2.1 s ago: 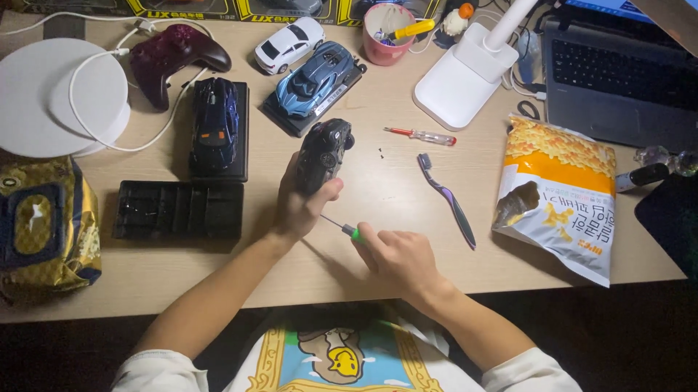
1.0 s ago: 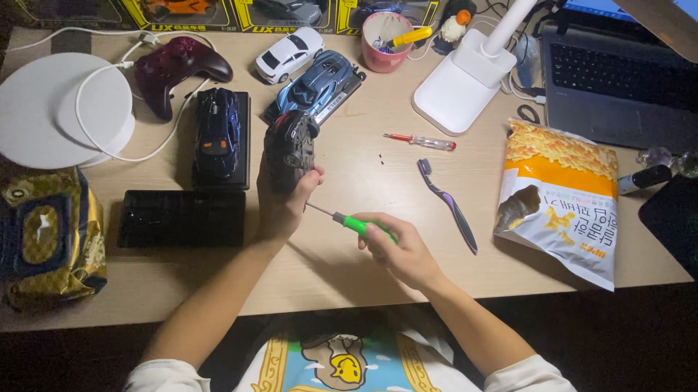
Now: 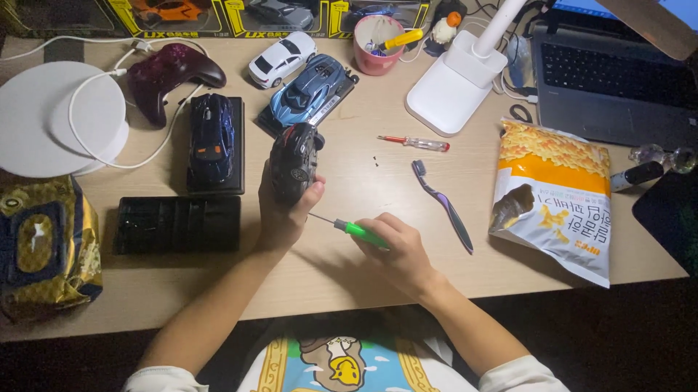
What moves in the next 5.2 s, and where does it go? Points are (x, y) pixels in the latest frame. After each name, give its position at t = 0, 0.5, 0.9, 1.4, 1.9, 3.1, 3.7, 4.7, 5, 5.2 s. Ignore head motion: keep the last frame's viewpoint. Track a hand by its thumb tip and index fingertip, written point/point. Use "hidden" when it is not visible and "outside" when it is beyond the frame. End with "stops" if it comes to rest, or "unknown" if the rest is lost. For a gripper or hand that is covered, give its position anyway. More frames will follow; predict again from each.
left hand: (322, 184)/(301, 157) (324, 183)/(298, 154) (321, 179)/(299, 155) (324, 181)/(302, 160) (316, 171)/(292, 148) (273, 164)/(285, 149) (280, 165)/(290, 156) (290, 195)/(298, 151) (302, 189)/(304, 161) (303, 189)/(300, 156)
right hand: (356, 232)/(353, 225) (363, 237)/(368, 231) (365, 228)/(360, 245) (365, 229)/(358, 235) (364, 224)/(359, 239) (358, 240)/(368, 231) (353, 241)/(359, 233) (359, 230)/(353, 261) (362, 237)/(357, 232) (364, 236)/(350, 231)

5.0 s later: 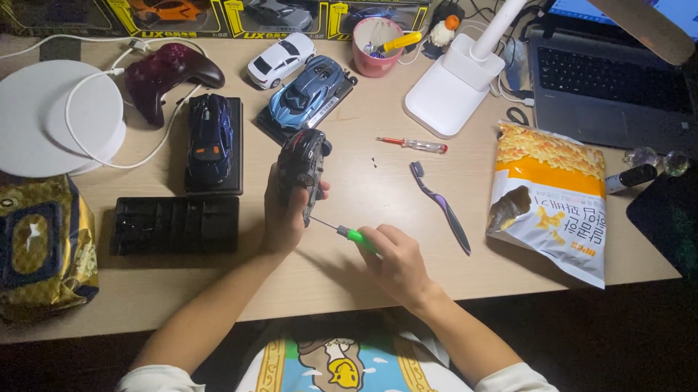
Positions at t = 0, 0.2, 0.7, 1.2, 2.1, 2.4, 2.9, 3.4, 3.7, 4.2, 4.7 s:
black toy car: (302, 172) (297, 172) (289, 174) (295, 166) (286, 161) (286, 161) (289, 162) (309, 169) (294, 164) (300, 172) (296, 171)
green-handled screwdriver: (350, 234) (347, 233) (348, 234) (346, 229) (347, 226) (351, 220) (349, 224) (349, 236) (347, 230) (356, 231) (354, 231)
left hand: (300, 191)/(302, 163) (302, 191)/(298, 158) (282, 203)/(287, 149) (294, 182)/(297, 157) (272, 173)/(287, 145) (274, 172)/(290, 149) (280, 170)/(294, 150) (304, 182)/(309, 164) (288, 170)/(297, 156) (297, 190)/(303, 158) (293, 188)/(301, 153)
right hand: (360, 239)/(356, 234) (363, 238)/(348, 233) (365, 228)/(354, 266) (350, 239)/(350, 226) (357, 237)/(352, 231) (357, 234)/(362, 217) (363, 237)/(366, 209) (360, 245)/(355, 235) (375, 236)/(361, 222) (369, 234)/(359, 233) (361, 246)/(365, 234)

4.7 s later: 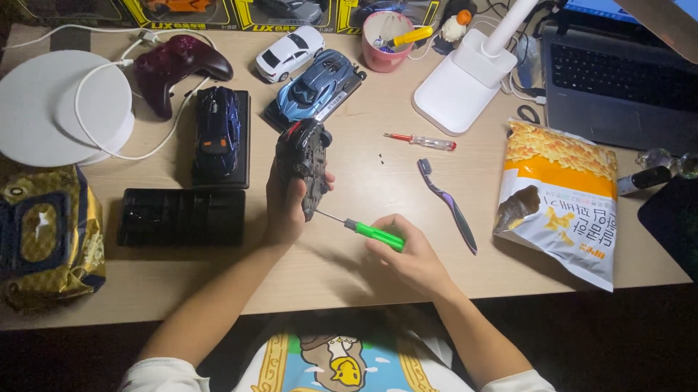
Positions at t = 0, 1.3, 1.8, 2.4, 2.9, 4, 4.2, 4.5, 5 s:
green-handled screwdriver: (360, 228) (355, 231) (354, 240) (354, 244) (345, 247) (354, 229) stops
left hand: (300, 183)/(308, 148) (296, 184)/(305, 149) (291, 176)/(305, 151) (286, 191)/(313, 152) (289, 195)/(314, 158) (293, 167)/(307, 151) stops
right hand: (366, 242)/(371, 231) (371, 234)/(364, 255) (365, 236)/(367, 266) (365, 241)/(356, 265) (353, 243)/(347, 267) (378, 221)/(364, 260) (367, 236)/(362, 246) (360, 242)/(367, 225) (367, 242)/(375, 233)

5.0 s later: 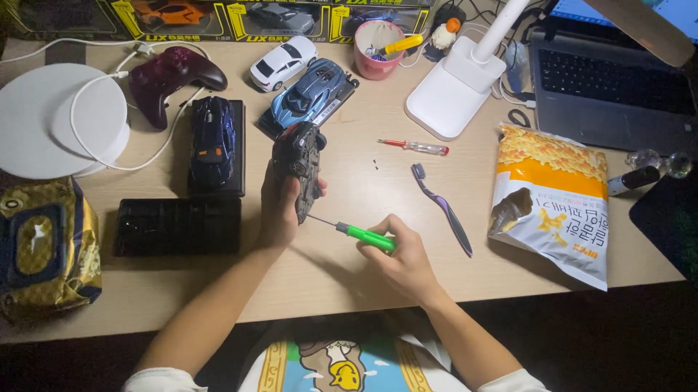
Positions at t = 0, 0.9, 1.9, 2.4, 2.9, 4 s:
black toy car: (298, 169) (286, 169) (293, 173) (308, 174) (297, 173) (278, 167)
green-handled screwdriver: (351, 231) (336, 249) (346, 238) (351, 237) (349, 239) (340, 238)
left hand: (293, 175)/(302, 160) (272, 185)/(301, 154) (284, 194)/(298, 150) (305, 190)/(307, 167) (289, 191)/(300, 156) (265, 185)/(277, 149)
right hand: (363, 247)/(372, 238) (346, 247)/(341, 272) (368, 232)/(343, 262) (362, 242)/(355, 235) (354, 251)/(348, 238) (356, 252)/(342, 233)

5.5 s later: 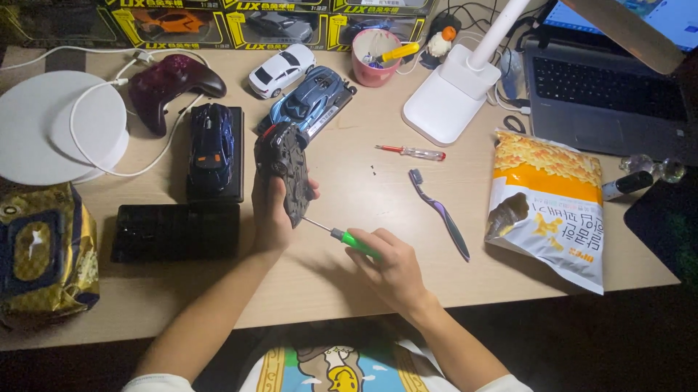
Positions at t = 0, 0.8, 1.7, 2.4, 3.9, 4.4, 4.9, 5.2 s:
black toy car: (285, 171) (277, 159) (318, 145) (273, 149) (326, 184) (316, 196) (296, 195) (297, 196)
green-handled screwdriver: (345, 237) (365, 220) (390, 222) (356, 197) (362, 189) (357, 190) stops
left hand: (275, 182)/(285, 159) (257, 161)/(286, 156) (328, 161)/(301, 144) (245, 134)/(291, 140) (306, 169)/(319, 164) (322, 175)/(325, 162) (299, 150)/(313, 150) (306, 153)/(312, 149)
right hand: (350, 245)/(346, 232) (370, 230)/(361, 232) (379, 235)/(389, 239) (367, 207)/(361, 200) (342, 200)/(340, 189) (339, 205)/(332, 183) (364, 200)/(356, 187) (364, 198)/(352, 190)

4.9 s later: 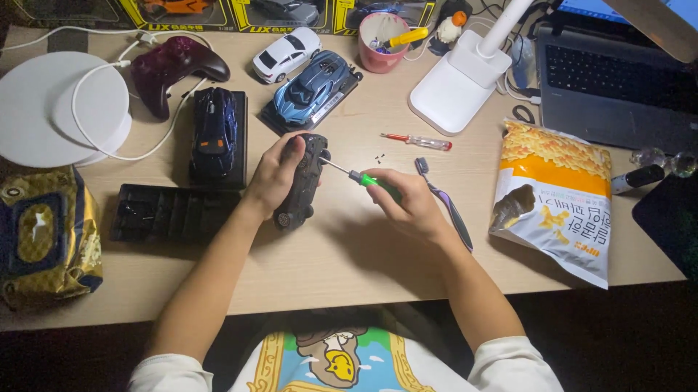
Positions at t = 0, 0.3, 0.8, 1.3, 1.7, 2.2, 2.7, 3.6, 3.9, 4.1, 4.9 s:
black toy car: (301, 182) (302, 182) (300, 186) (303, 186) (304, 187) (306, 191) (299, 201) (298, 213) (298, 210) (298, 207) (306, 213)
green-handled screwdriver: (362, 179) (361, 181) (365, 181) (364, 181) (367, 177) (370, 172) (377, 187) (371, 190) (369, 189) (369, 178) (372, 183)
left hand: (305, 136)/(318, 136) (311, 139)/(318, 135) (318, 147)/(313, 133) (314, 140)/(322, 139) (308, 137)/(322, 140) (323, 149)/(328, 144) (337, 171)/(330, 157) (332, 174)/(331, 167) (330, 169)/(330, 162) (329, 164)/(329, 155) (335, 170)/(338, 171)
right hand: (369, 188)/(361, 175) (370, 186)/(358, 177) (376, 183)/(362, 180) (375, 185)/(361, 179) (380, 180)/(365, 175) (383, 176)/(368, 170) (388, 180)/(375, 201) (369, 192)/(390, 209) (382, 190)/(375, 206) (376, 184)/(371, 181) (377, 190)/(379, 186)

